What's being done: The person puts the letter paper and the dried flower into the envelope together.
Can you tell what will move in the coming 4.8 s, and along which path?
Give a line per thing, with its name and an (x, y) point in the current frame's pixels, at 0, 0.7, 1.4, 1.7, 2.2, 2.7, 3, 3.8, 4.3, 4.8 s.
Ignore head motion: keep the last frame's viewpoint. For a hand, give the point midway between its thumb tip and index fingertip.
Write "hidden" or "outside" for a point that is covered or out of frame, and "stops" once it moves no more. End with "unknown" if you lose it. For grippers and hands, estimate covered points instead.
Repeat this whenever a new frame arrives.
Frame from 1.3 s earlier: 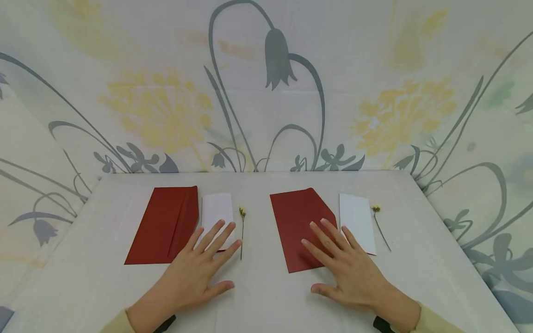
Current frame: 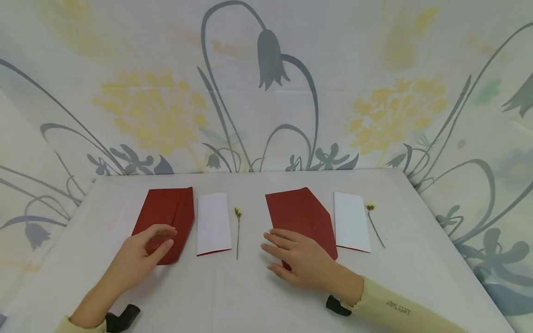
left hand: (179, 237) (171, 237) (173, 239) (174, 239) (174, 240) (174, 238) (177, 228) (176, 224) (176, 227) (177, 231)
right hand: (267, 256) (219, 270) (186, 271) stops

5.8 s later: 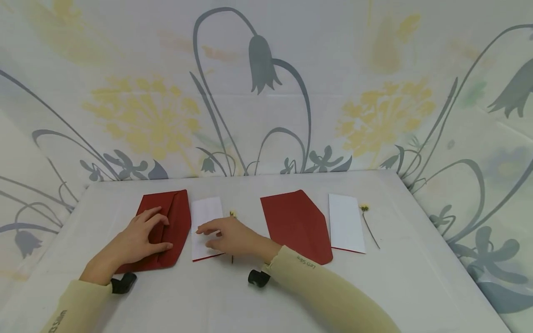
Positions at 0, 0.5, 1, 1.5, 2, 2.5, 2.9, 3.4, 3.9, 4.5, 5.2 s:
folded white letter paper: (208, 228) (208, 228) (208, 228) (207, 230) (211, 230) (213, 231) (214, 229) (219, 226) (222, 232) (224, 235) (223, 228)
right hand: (205, 238) (224, 225) (219, 225) (219, 226) (225, 226) (226, 223) (226, 219) (230, 219) (234, 223) (233, 225) (231, 218)

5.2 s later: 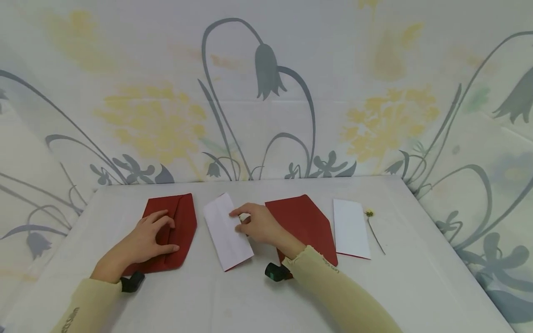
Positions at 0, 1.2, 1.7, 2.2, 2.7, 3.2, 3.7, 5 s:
folded white letter paper: (228, 231) (217, 217) (201, 217) (191, 220) (184, 226) (180, 231) (178, 230) (176, 229)
right hand: (236, 222) (229, 209) (215, 209) (207, 212) (197, 217) (190, 224) (189, 223) (184, 221)

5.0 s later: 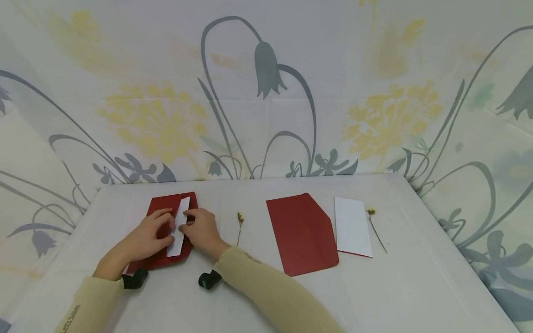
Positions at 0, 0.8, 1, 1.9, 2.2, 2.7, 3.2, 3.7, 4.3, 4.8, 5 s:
right hand: (185, 220) (189, 217) (186, 219) (179, 218) (181, 219) (183, 220) (185, 218) (201, 213) (237, 220) (239, 236) (240, 240)

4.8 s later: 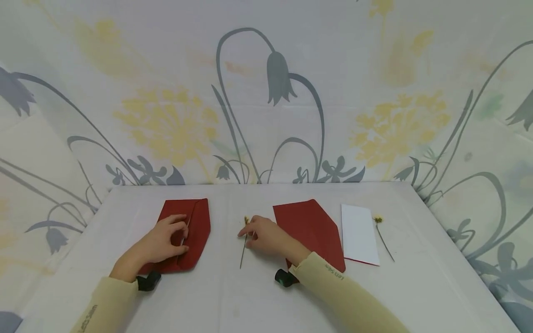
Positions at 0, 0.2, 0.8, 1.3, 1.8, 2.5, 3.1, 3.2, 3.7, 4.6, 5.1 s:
dried yellow flower: (246, 239) (245, 239) (247, 239) (249, 239) (246, 238) (247, 237) (239, 235) (236, 234) (210, 226) (198, 222) (194, 227)
right hand: (246, 239) (247, 243) (247, 241) (250, 233) (248, 233) (249, 233) (238, 233) (235, 232) (212, 222) (200, 218) (195, 222)

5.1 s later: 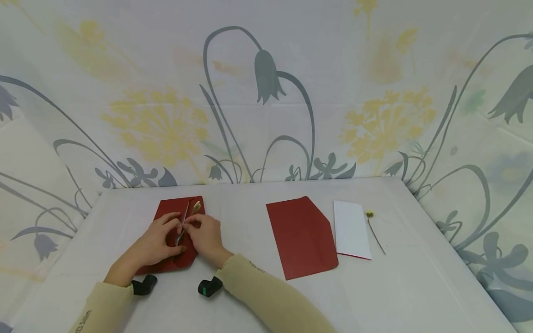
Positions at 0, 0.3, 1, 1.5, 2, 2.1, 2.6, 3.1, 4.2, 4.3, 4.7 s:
dried yellow flower: (187, 228) (185, 228) (183, 234) (182, 235) (186, 235) (186, 235) (184, 235) (182, 233) (179, 235) stops

